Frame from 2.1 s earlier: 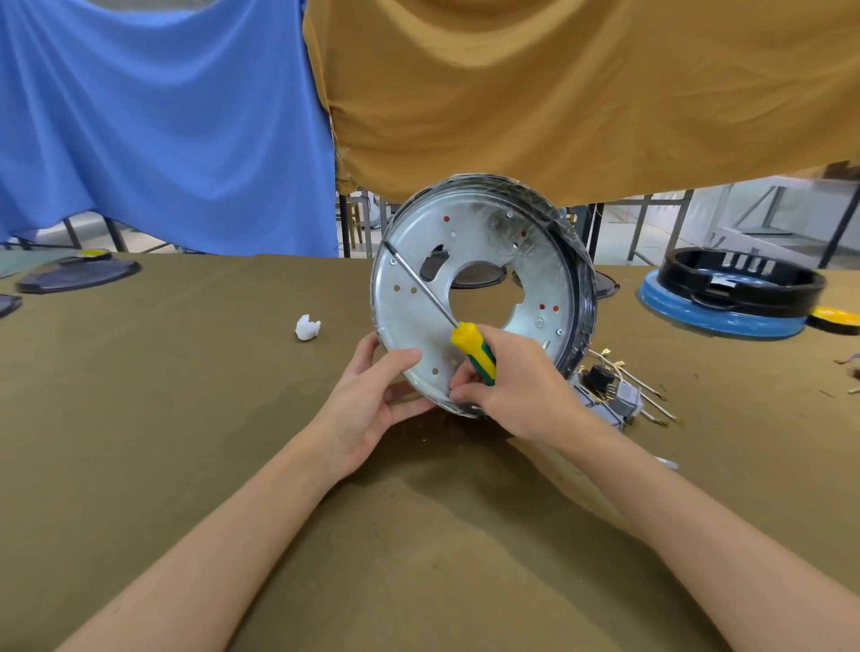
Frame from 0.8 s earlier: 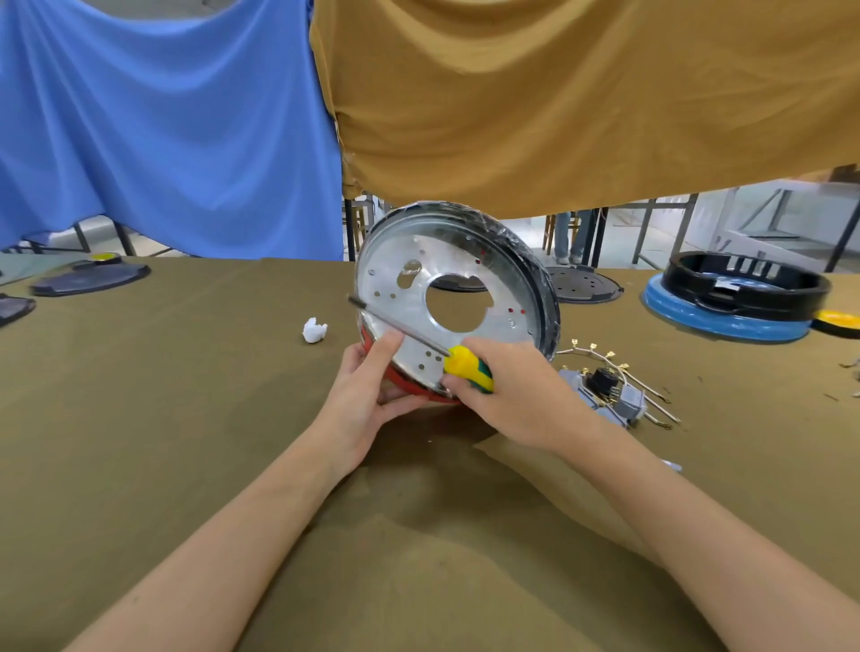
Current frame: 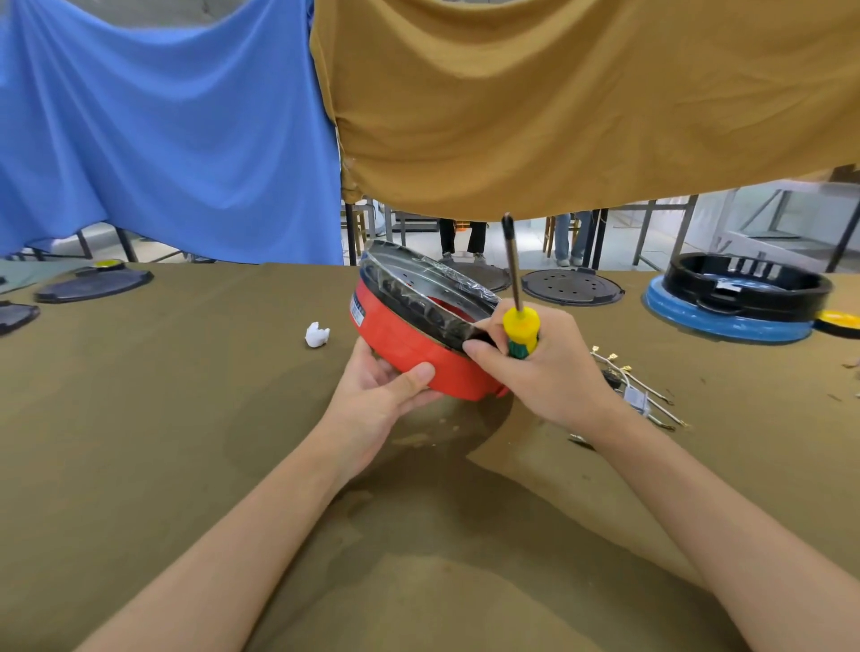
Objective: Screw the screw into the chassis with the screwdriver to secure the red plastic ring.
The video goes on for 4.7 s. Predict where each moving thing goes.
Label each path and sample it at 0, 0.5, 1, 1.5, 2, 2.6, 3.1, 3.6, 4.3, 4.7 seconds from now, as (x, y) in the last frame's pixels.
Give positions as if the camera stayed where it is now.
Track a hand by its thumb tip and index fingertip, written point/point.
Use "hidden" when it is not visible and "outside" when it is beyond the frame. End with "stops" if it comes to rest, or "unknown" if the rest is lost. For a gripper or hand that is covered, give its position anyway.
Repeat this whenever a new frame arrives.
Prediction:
round metal chassis with red plastic ring: (433, 323) (432, 324) (452, 313) (450, 296) (446, 274) (380, 260) (396, 255) (396, 259) (390, 266) (369, 261)
yellow and green screwdriver: (521, 327) (523, 324) (484, 377) (448, 429) (471, 389) (479, 386) (479, 386) (475, 387) (469, 387) (458, 370)
left hand: (429, 371)/(413, 325) (431, 372)/(416, 327) (429, 373)/(411, 336) (405, 363)/(404, 342) (396, 355)/(388, 327) (358, 344)/(330, 310) (369, 351)/(346, 304) (377, 361)/(344, 306) (380, 357)/(343, 313) (373, 349)/(330, 314)
right hand: (470, 339)/(509, 356) (469, 335)/(508, 356) (472, 379)/(488, 386) (447, 413)/(416, 383) (433, 397)/(426, 369) (477, 397)/(480, 387) (477, 393)/(476, 383) (472, 393)/(476, 379) (479, 369)/(495, 376) (479, 387)/(477, 369)

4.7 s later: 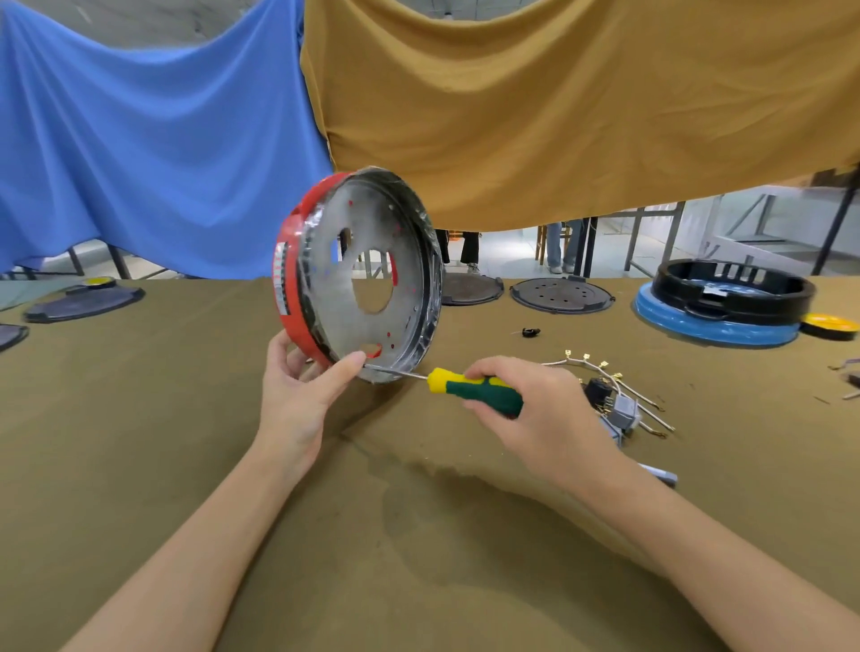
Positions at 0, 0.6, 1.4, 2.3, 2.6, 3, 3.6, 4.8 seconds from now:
round metal chassis with red plastic ring: (359, 276) (360, 281) (371, 285) (385, 293) (379, 294) (379, 295) (380, 294) (393, 295)
left hand: (364, 364)/(321, 329) (354, 359)/(319, 329) (358, 361)/(326, 329) (360, 360)/(336, 332) (358, 363)/(338, 336) (353, 357)/(321, 337) (355, 359)/(326, 340) (368, 365)/(334, 335)
right hand: (470, 399)/(467, 381) (465, 392)/(470, 377) (481, 367)/(489, 387) (480, 370)/(494, 372) (482, 361)/(495, 361) (475, 379)/(480, 354) (480, 363)/(494, 351) (484, 352)/(504, 378)

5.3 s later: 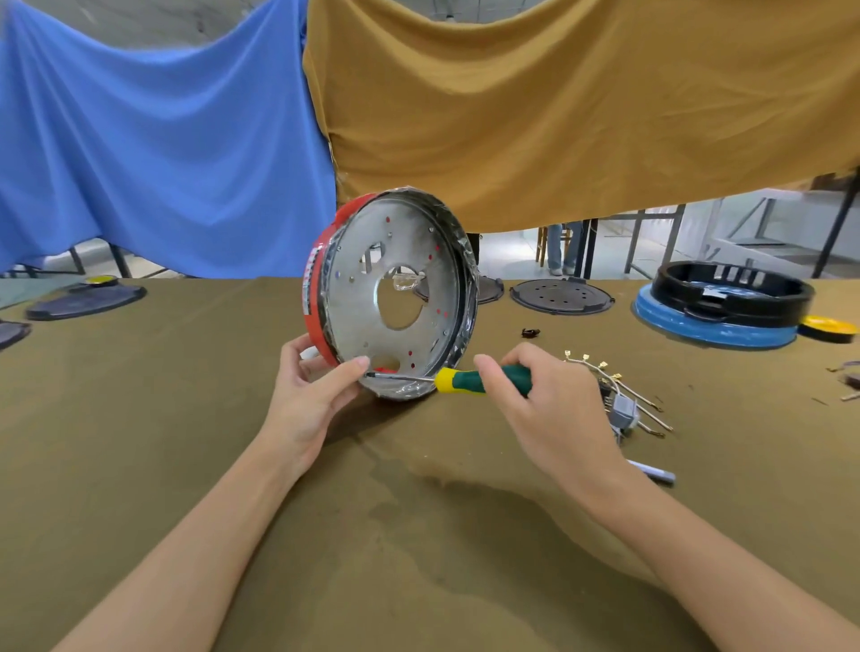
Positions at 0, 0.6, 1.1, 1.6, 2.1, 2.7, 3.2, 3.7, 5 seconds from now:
round metal chassis with red plastic ring: (391, 293) (387, 292) (387, 291) (385, 292) (387, 292) (362, 285) (394, 298) (411, 299) (442, 352)
yellow and green screwdriver: (456, 380) (449, 383) (452, 378) (451, 379) (453, 383) (516, 328) (653, 375) (658, 384) (658, 384)
left hand: (365, 361)/(333, 334) (360, 359)/(329, 335) (361, 357)/(329, 334) (359, 357)/(326, 334) (363, 362)/(328, 334) (335, 350)/(309, 340) (342, 372)/(342, 347) (338, 377)/(355, 345) (319, 321)/(359, 319)
right hand: (479, 360)/(500, 386) (468, 366)/(489, 385) (470, 365)/(489, 379) (467, 378)/(479, 379) (472, 373)/(477, 384) (547, 322)/(535, 328) (666, 391)/(663, 373) (504, 316)/(506, 319) (559, 360)/(535, 285)

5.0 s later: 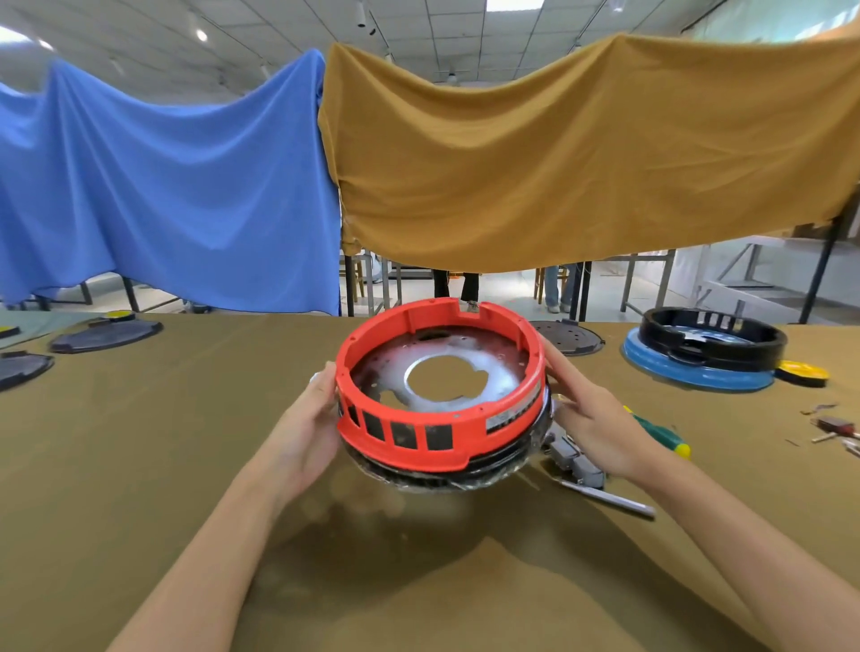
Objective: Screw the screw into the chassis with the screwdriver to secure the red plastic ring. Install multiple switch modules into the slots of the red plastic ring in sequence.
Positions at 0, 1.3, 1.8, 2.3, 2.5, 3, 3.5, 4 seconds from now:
round metal chassis with red plastic ring: (443, 391) (438, 380) (419, 380) (431, 394) (436, 415) (433, 431) (404, 394) (406, 403)
left hand: (335, 362)/(369, 360) (343, 366)/(354, 386) (343, 374)/(360, 371) (350, 369)/(371, 376) (337, 364)/(389, 413) (357, 384)/(386, 396) (322, 386)/(361, 395) (323, 385)/(361, 396)
right hand: (549, 401)/(526, 334) (503, 346)/(496, 355) (489, 372)/(475, 373) (513, 369)/(483, 378) (514, 372)/(480, 394) (512, 373)/(480, 409) (580, 390)/(570, 389) (606, 395)/(604, 402)

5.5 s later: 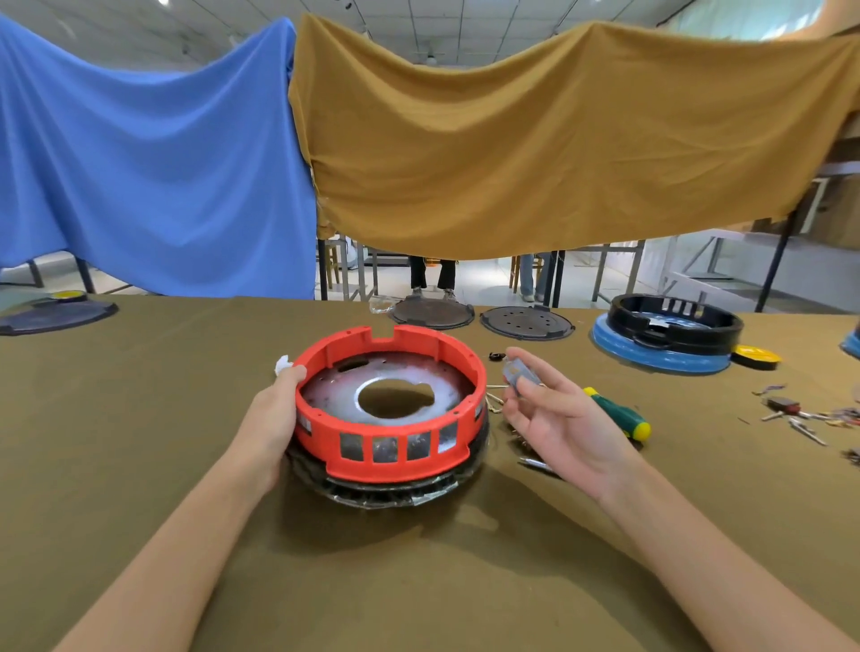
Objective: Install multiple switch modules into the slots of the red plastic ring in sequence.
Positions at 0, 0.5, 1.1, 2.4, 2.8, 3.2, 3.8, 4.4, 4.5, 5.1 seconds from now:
round metal chassis with red plastic ring: (390, 414) (393, 430) (383, 421) (396, 422) (396, 424) (397, 425) (402, 426) stops
gray switch module: (520, 375) (495, 388) (508, 381) (456, 430) (446, 441) (441, 441) (443, 448) (435, 453) stops
left hand: (303, 369)/(329, 381) (303, 366)/(304, 369) (388, 431)/(384, 434) (408, 418)/(387, 425) (406, 425)/(389, 431) (408, 430)/(392, 429) (423, 439)/(402, 435) (421, 442)/(394, 442) (420, 439)/(395, 442) (418, 434)/(393, 447)
right hand: (516, 386)/(502, 351) (500, 390)/(481, 371) (518, 377)/(494, 363) (463, 434)/(457, 409) (452, 446)/(454, 422) (446, 439)/(452, 427) (445, 434)/(451, 432) (441, 436)/(438, 413) (442, 436)/(440, 414) (438, 433)/(444, 423)

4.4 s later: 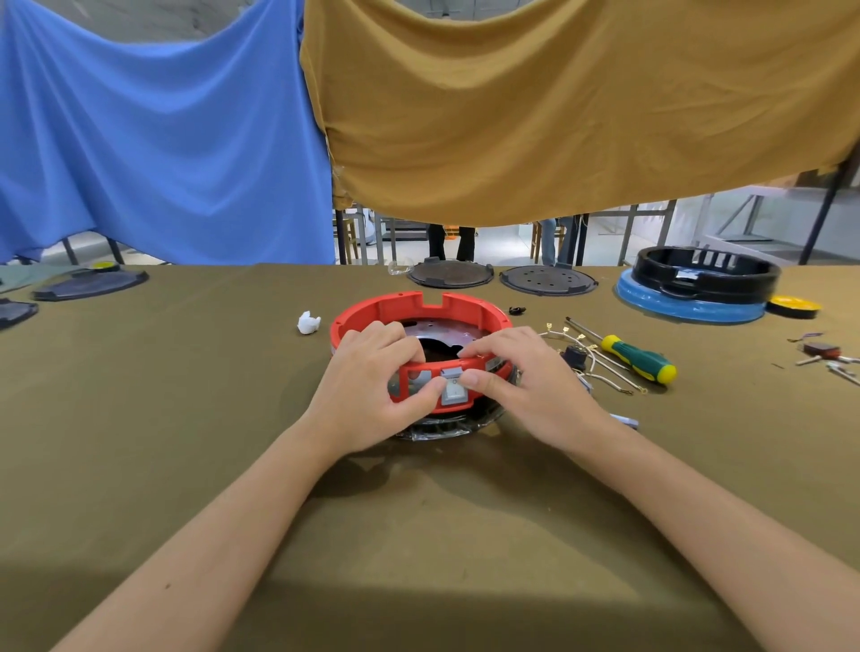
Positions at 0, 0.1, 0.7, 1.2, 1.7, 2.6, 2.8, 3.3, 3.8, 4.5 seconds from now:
gray switch module: (454, 387) (455, 389) (453, 386) (453, 384) (452, 383) (443, 382) (444, 384) (449, 375) (455, 376) (465, 368)
gray switch module: (582, 389) (582, 389) (582, 389) (582, 389) (582, 389) (582, 389) (582, 389) hidden hidden (498, 350)
left hand: (441, 375)/(414, 379) (439, 373)/(415, 378) (437, 368)/(413, 383) (437, 389)/(415, 381) (437, 389)/(415, 377) (426, 386)/(409, 381) (430, 373)/(411, 382) (434, 369)/(415, 375) (419, 361)/(421, 368) (426, 368)/(424, 363)
right hand: (460, 370)/(457, 352) (461, 372)/(459, 353) (457, 369)/(463, 359) (468, 383)/(462, 359) (461, 386)/(459, 358) (454, 382)/(455, 358) (454, 368)/(457, 360) (502, 331)/(497, 317) (556, 388)/(571, 391) (497, 344)/(478, 341)

